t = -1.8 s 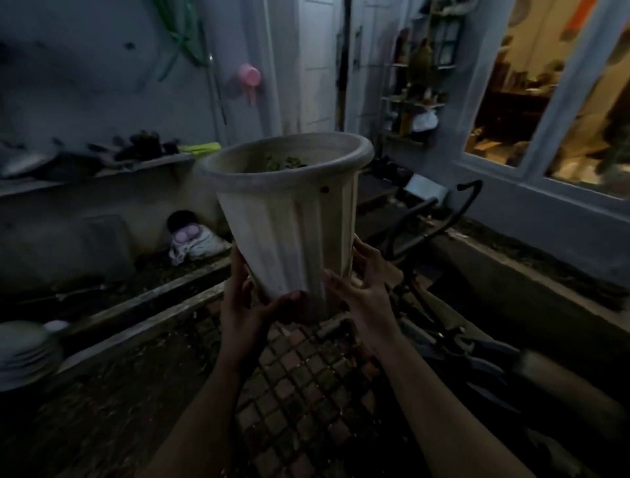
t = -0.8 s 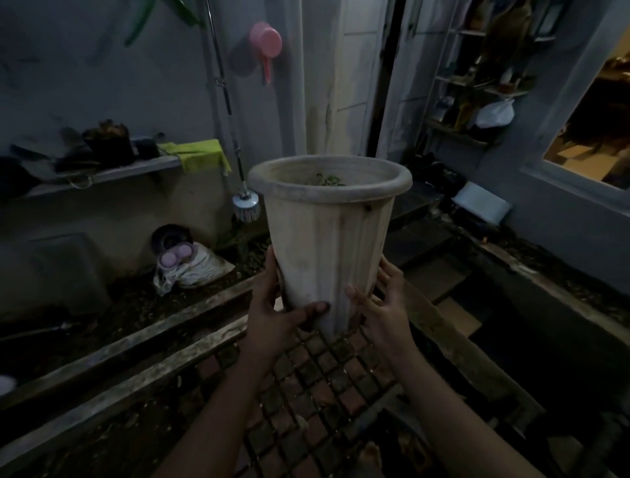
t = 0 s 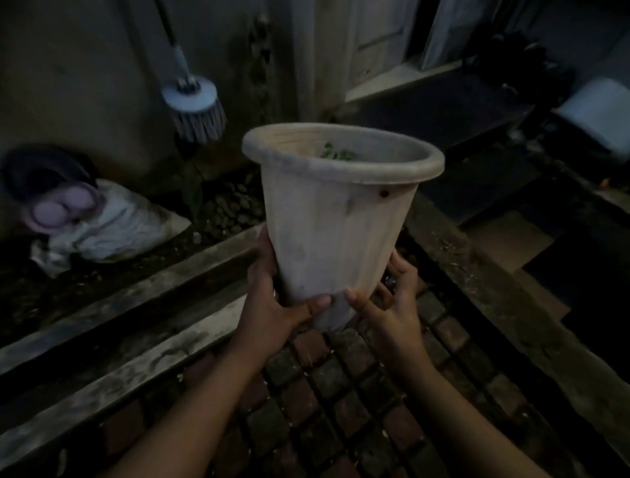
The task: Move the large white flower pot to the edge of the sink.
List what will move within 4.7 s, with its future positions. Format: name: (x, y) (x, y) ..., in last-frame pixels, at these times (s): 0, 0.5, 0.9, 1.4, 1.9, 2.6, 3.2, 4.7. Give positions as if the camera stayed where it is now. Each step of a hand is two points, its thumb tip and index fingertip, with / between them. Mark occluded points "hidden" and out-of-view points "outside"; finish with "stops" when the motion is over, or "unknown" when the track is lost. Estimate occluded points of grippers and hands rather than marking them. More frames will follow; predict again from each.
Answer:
large round white flower pot: (335, 222) (332, 299) (334, 293) (336, 296) (335, 295) (333, 323) (344, 318) (338, 309)
left hand: (334, 294)/(271, 222) (330, 334)/(303, 294) (328, 327)/(304, 289) (328, 333)/(307, 297) (326, 333)/(306, 300) (310, 311)/(309, 296) (331, 311)/(334, 309) (317, 295)/(322, 293)
right hand: (345, 290)/(387, 247) (334, 329)/(355, 307) (335, 322)/(355, 299) (336, 326)/(356, 307) (339, 328)/(360, 306) (377, 310)/(378, 299) (360, 317)/(366, 317) (343, 313)/(353, 301)

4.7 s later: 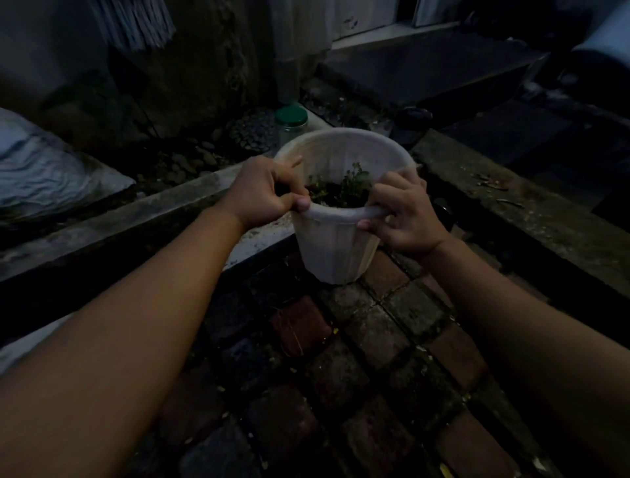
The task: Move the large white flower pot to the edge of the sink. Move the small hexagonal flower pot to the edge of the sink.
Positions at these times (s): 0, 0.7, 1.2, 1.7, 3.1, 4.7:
large round white flower pot: (342, 205) (351, 208) (351, 208) (449, 41) hidden hidden
left hand: (301, 204)/(310, 196) (315, 210)/(322, 214) (325, 218)/(332, 214) outside unknown
right hand: (352, 216)/(367, 211) (371, 229)/(372, 221) (371, 234)/(367, 220) outside unknown

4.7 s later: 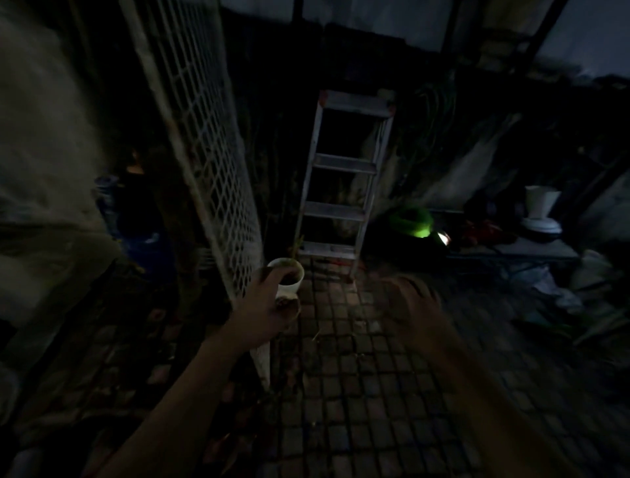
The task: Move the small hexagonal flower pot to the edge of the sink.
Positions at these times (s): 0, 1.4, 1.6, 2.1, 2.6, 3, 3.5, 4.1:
left hand: (298, 301)/(297, 268) (294, 322)/(290, 316) (289, 323)/(291, 318) (306, 325)/(287, 324) (294, 324)/(278, 324) (295, 329)/(272, 327) (298, 330)/(272, 325) (303, 330)/(280, 319)
right hand: (379, 317)/(379, 290) (303, 312)/(298, 306) (298, 309)/(297, 310) (304, 317)/(298, 318) (295, 324)/(302, 309) (297, 330)/(300, 311) (295, 331)/(295, 315) (301, 329)/(304, 316)

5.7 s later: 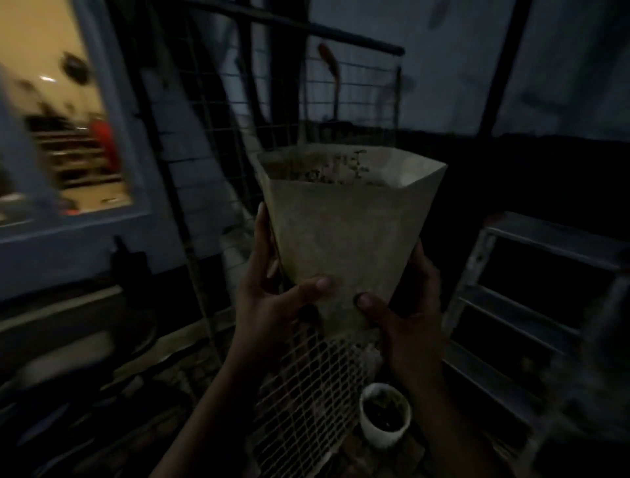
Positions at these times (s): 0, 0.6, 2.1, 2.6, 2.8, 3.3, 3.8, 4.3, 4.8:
small hexagonal flower pot: (345, 232) outside hidden hidden hidden hidden hidden outside outside
left hand: (331, 278)/(268, 206) outside unknown
right hand: (355, 298)/(408, 241) outside unknown

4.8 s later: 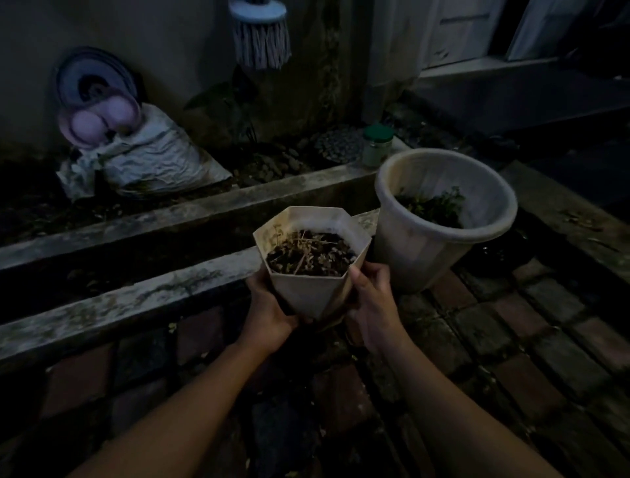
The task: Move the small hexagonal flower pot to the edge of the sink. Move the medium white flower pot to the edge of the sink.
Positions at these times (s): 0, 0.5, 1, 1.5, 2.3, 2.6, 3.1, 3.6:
small hexagonal flower pot: (312, 261) (310, 260) (310, 255) (313, 252) (318, 255) (319, 255) (339, 233) (339, 233)
left hand: (306, 316)/(269, 269) (304, 284)/(278, 239) (310, 276)/(282, 281) (318, 279)/(292, 279) (303, 284)/(299, 274) (311, 290)/(301, 263) (292, 80)/(310, 4) unknown
right hand: (345, 270)/(355, 267) (346, 263)/(368, 237) (357, 249)/(348, 226) (332, 272)/(332, 278) (353, 275)/(344, 281) (352, 276)/(347, 281) (387, 40)/(364, 38) unknown

